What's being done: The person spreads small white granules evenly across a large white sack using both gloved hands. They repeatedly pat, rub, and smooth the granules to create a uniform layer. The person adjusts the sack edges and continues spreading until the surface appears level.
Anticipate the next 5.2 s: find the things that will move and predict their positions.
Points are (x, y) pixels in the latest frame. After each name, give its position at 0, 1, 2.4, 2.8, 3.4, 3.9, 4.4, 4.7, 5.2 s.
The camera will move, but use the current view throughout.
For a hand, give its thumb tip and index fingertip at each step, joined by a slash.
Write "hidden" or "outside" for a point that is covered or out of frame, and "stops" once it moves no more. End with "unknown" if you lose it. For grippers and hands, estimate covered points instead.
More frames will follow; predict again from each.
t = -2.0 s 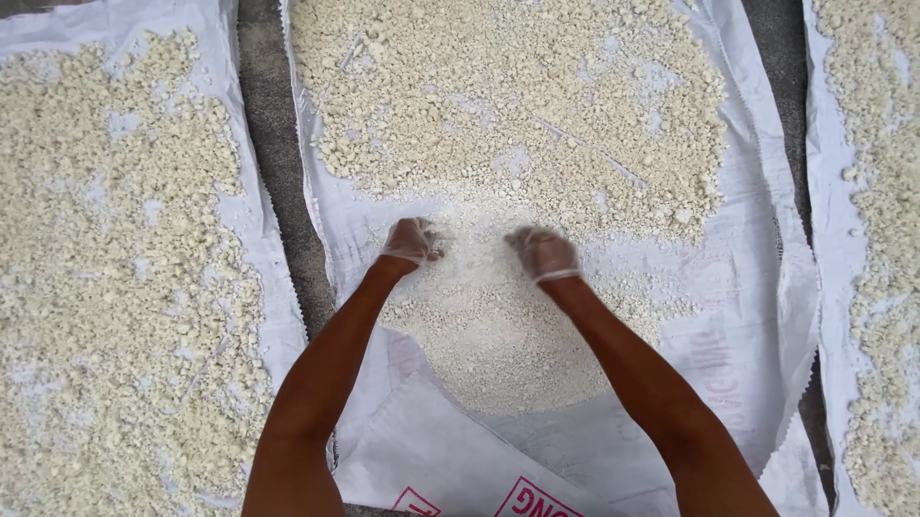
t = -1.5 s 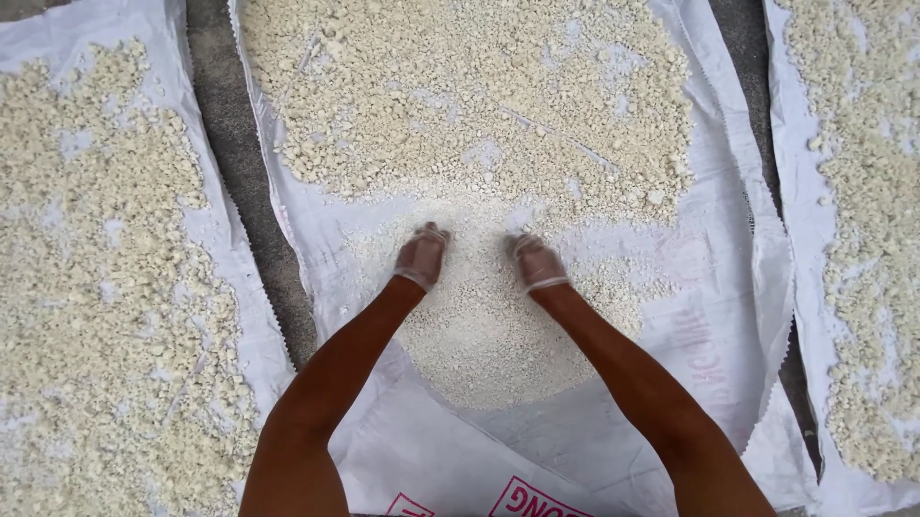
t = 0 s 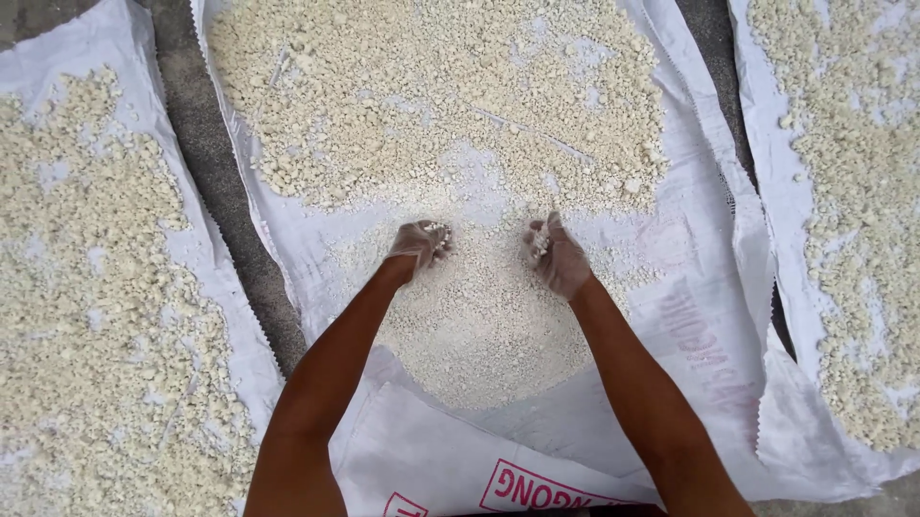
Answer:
heap of small white granules: (479, 299) (485, 291) (496, 281) (499, 274) (498, 282) (497, 273) (505, 270) stops
left hand: (445, 228)/(445, 227) (480, 199)/(478, 213) (496, 240)/(474, 193) (527, 212)/(520, 166) (507, 233)/(509, 190) (527, 248)/(522, 203) (532, 295)/(521, 240) (501, 239)/(480, 182) (501, 242)/(479, 183)
right hand: (547, 214)/(531, 225) (492, 224)/(516, 183) (483, 197)/(496, 155) (547, 184)/(579, 145) (501, 197)/(526, 159) (544, 215)/(574, 177) (577, 200)/(620, 167) (555, 214)/(590, 175) (544, 193)/(572, 149)

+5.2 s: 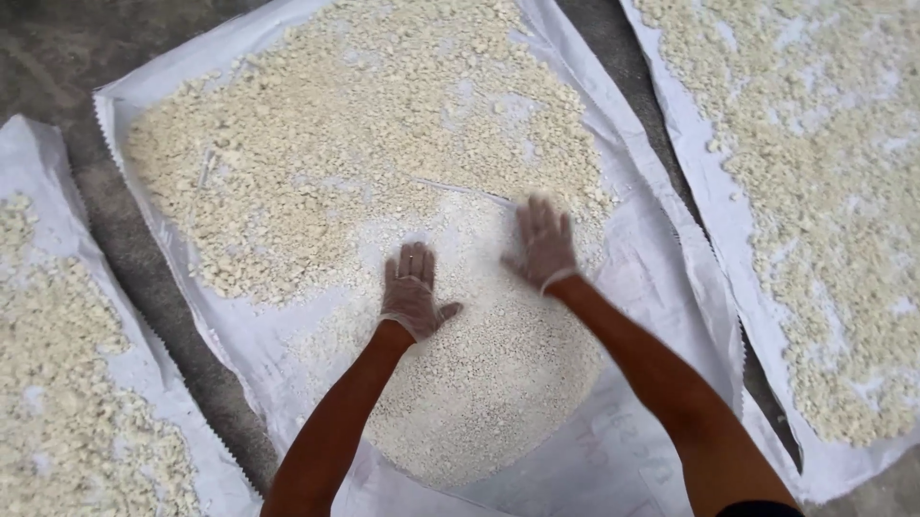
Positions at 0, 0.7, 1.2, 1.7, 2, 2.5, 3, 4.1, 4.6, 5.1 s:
heap of small white granules: (467, 337) (474, 332) (472, 322) (474, 320) (478, 323) (480, 320) (484, 318) (481, 306) (483, 294) (484, 296)
right hand: (496, 256)/(516, 207) (487, 250)/(498, 194) (495, 254)/(513, 203) (508, 247)/(528, 200) (475, 209)/(495, 159) (552, 201)/(580, 151) (533, 175)/(570, 126) (490, 197)/(509, 146) (504, 115)/(526, 66) (518, 165)/(535, 124)

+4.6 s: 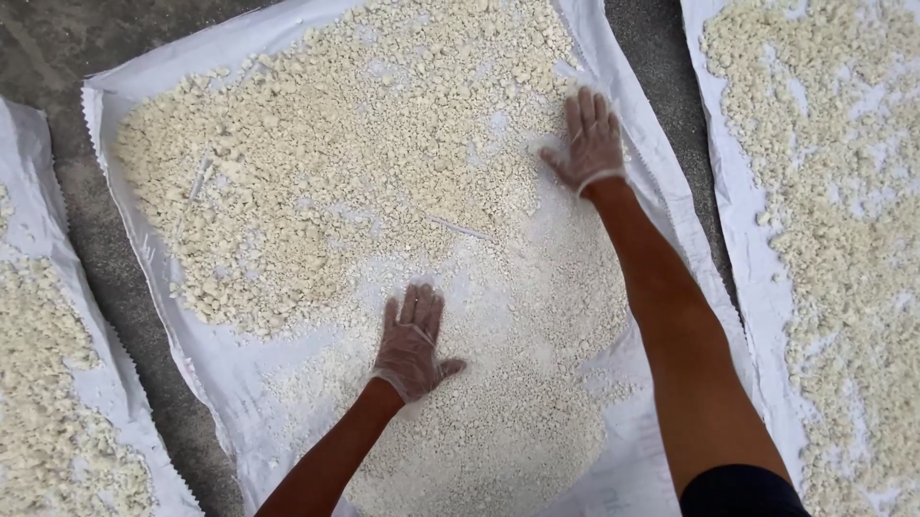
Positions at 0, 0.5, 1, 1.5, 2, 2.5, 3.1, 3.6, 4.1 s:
heap of small white granules: (486, 352) (487, 353) (487, 351) (488, 350) (483, 348) (485, 344) (466, 340) stops
left hand: (469, 368)/(440, 299) (470, 364)/(439, 297) (470, 365)/(440, 297) (469, 366)/(441, 297) (467, 369)/(440, 297) (465, 371)/(439, 300) (381, 290)/(343, 247) (421, 299)/(391, 251) (420, 371)/(396, 318)
right hand: (536, 154)/(568, 103) (543, 212)/(568, 167) (537, 214)/(566, 164) (515, 203)/(552, 152) (476, 268)/(500, 214) (433, 264)/(434, 200) (390, 258)/(399, 206) (431, 336)/(436, 281) (391, 329)/(396, 274)

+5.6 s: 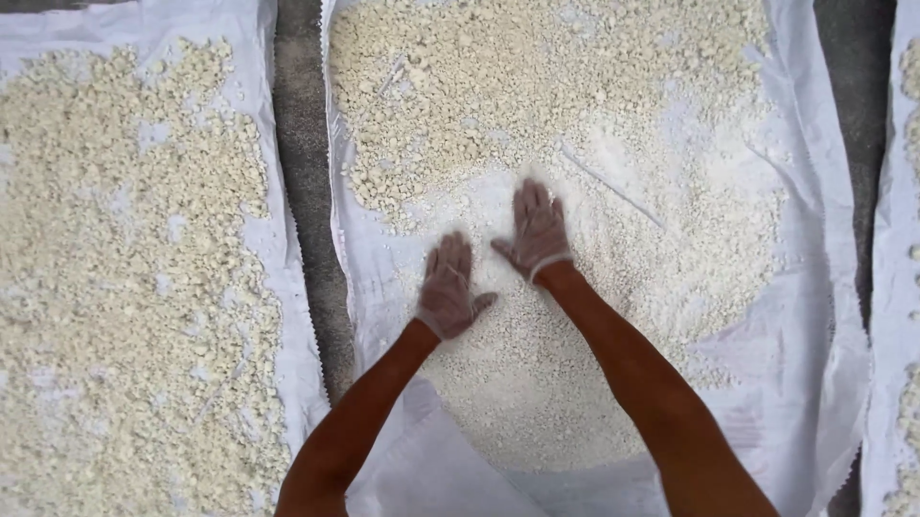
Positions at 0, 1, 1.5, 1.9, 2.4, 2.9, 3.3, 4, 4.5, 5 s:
heap of small white granules: (582, 294) (570, 285) (566, 279) (569, 276) stops
left hand: (498, 296)/(465, 239) (495, 209)/(448, 155) (518, 240)/(479, 184) (534, 199)/(495, 144) (435, 140)/(375, 108) (480, 162)/(425, 115) (503, 198)/(473, 148) (471, 202)/(469, 211) (472, 160)/(463, 153) (456, 149)/(447, 150)
right hand: (490, 246)/(517, 195) (551, 242)/(588, 197) (547, 249)/(586, 202) stops

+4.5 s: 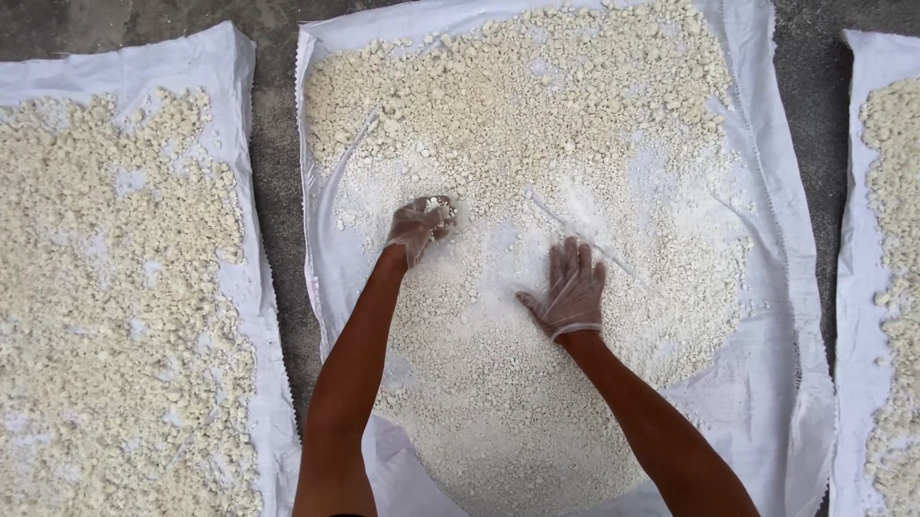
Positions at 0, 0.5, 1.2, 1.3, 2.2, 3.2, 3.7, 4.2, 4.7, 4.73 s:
white woven sack with red print: (556, 280) (556, 280) (556, 280) (556, 280) (556, 280) (556, 280) (543, 297) (544, 302) (548, 326) (550, 331)
heap of small white granules: (539, 316) (541, 314) (540, 318) (538, 319) (536, 316) (532, 320) (523, 319) (521, 329) (536, 329) (539, 328)
left hand: (447, 207)/(440, 198) (432, 195)/(425, 193) (477, 246)/(488, 229) (472, 247)/(475, 235) (438, 225)/(432, 210) (460, 325)/(462, 313) (482, 290)/(469, 281) (507, 284)/(493, 298) (452, 286)/(433, 241) (453, 291)/(439, 248)
right hand: (517, 294)/(556, 248) (514, 294)/(555, 250) (514, 298)/(555, 252) (515, 296)/(555, 252) (514, 294)/(555, 249) (502, 302)/(508, 301) (691, 320)/(715, 314) (783, 435)/(833, 450) (538, 452)/(606, 412) (539, 457)/(605, 414)

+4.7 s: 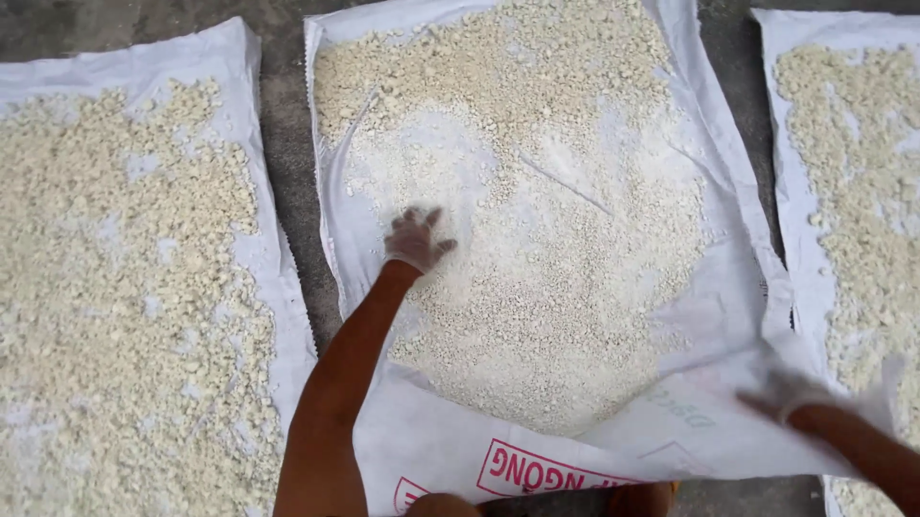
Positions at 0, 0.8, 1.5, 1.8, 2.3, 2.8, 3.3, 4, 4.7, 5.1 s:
heap of small white granules: (535, 270) (547, 258) (558, 263) (555, 260) (549, 256) (552, 261) (544, 269) (549, 257) (537, 276) (545, 274)
left hand: (455, 244)/(438, 209) (474, 253)/(464, 252) (472, 270)/(461, 256) (509, 302)/(506, 301) (494, 324)/(486, 313) (446, 284)/(422, 267) (512, 280)/(507, 280) (519, 263)/(498, 263) (541, 272)/(533, 260) (525, 246)/(530, 266)
right hand: (557, 330)/(605, 298) (472, 229)/(455, 217) (529, 290)/(530, 279) (547, 281)/(551, 276) (451, 244)/(443, 233) (514, 245)/(513, 238) (565, 198)/(567, 162) (468, 179)/(474, 133) (545, 237)/(549, 241) (571, 231)/(573, 237)

